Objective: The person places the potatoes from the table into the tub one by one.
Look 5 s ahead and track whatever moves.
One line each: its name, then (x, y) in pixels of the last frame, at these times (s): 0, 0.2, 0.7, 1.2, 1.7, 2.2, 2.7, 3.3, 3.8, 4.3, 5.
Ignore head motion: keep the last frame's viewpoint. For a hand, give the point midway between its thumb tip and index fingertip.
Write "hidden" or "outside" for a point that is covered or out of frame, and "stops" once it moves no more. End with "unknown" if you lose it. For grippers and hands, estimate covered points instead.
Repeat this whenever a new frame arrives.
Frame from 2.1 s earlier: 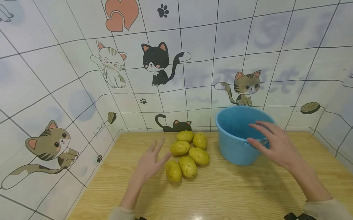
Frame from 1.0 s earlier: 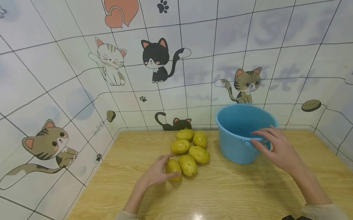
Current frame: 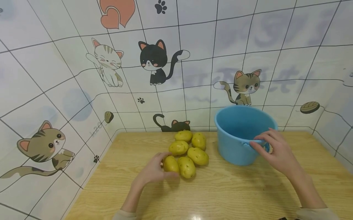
yellow potato: (171, 165) (172, 163) (175, 154) (181, 147) (193, 138) (206, 132) (218, 126) (229, 125) (232, 125) (238, 135) hidden
left hand: (177, 164) (177, 161) (181, 152) (186, 145) (197, 137) (211, 130) (223, 124) (236, 123) (237, 122) (237, 124) (233, 131)

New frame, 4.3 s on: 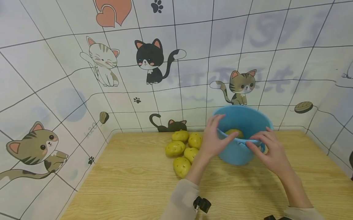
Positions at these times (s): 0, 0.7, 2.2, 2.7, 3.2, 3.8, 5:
left hand: (234, 124) (229, 130) (205, 146) (199, 150) (194, 154) (189, 162) (186, 168)

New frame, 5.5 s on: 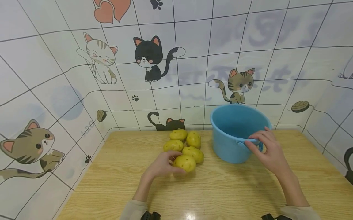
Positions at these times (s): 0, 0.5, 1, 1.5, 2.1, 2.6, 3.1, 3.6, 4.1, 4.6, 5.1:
yellow potato: (185, 163) (187, 156) (188, 144) (191, 137) (201, 130) (209, 124) (215, 121) (221, 120) (226, 122) (232, 134) hidden
left hand: (187, 164) (187, 157) (189, 146) (193, 138) (202, 131) (210, 125) (217, 121) (223, 120) (228, 121) (229, 121) (227, 125)

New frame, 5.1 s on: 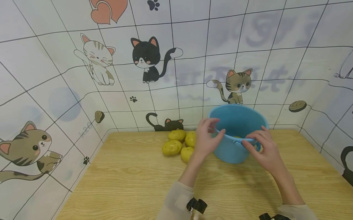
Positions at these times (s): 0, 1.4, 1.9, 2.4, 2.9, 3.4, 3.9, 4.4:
left hand: (225, 126) (210, 143) (203, 144) (199, 146) (196, 150) (195, 153) (196, 157) (196, 157)

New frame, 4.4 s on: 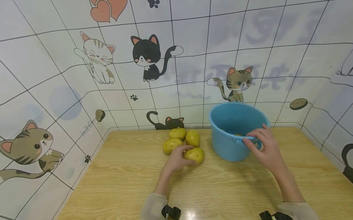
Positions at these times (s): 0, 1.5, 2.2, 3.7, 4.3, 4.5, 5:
yellow potato: (194, 155) (198, 128) (211, 121) hidden hidden hidden hidden
left hand: (197, 155) (200, 128) (214, 121) (229, 121) (222, 128) (219, 130) (210, 135)

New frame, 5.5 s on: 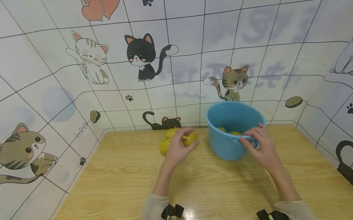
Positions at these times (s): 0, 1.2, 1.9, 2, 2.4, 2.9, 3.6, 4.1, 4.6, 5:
yellow potato: (165, 147) (165, 147) (170, 146) (170, 146) (170, 146) (170, 146) (171, 146) (173, 141) (176, 133) (182, 128)
left hand: (199, 137) (176, 136) (169, 141) (169, 142) (169, 144) (171, 146) (173, 146) (174, 141) (177, 134) (183, 129)

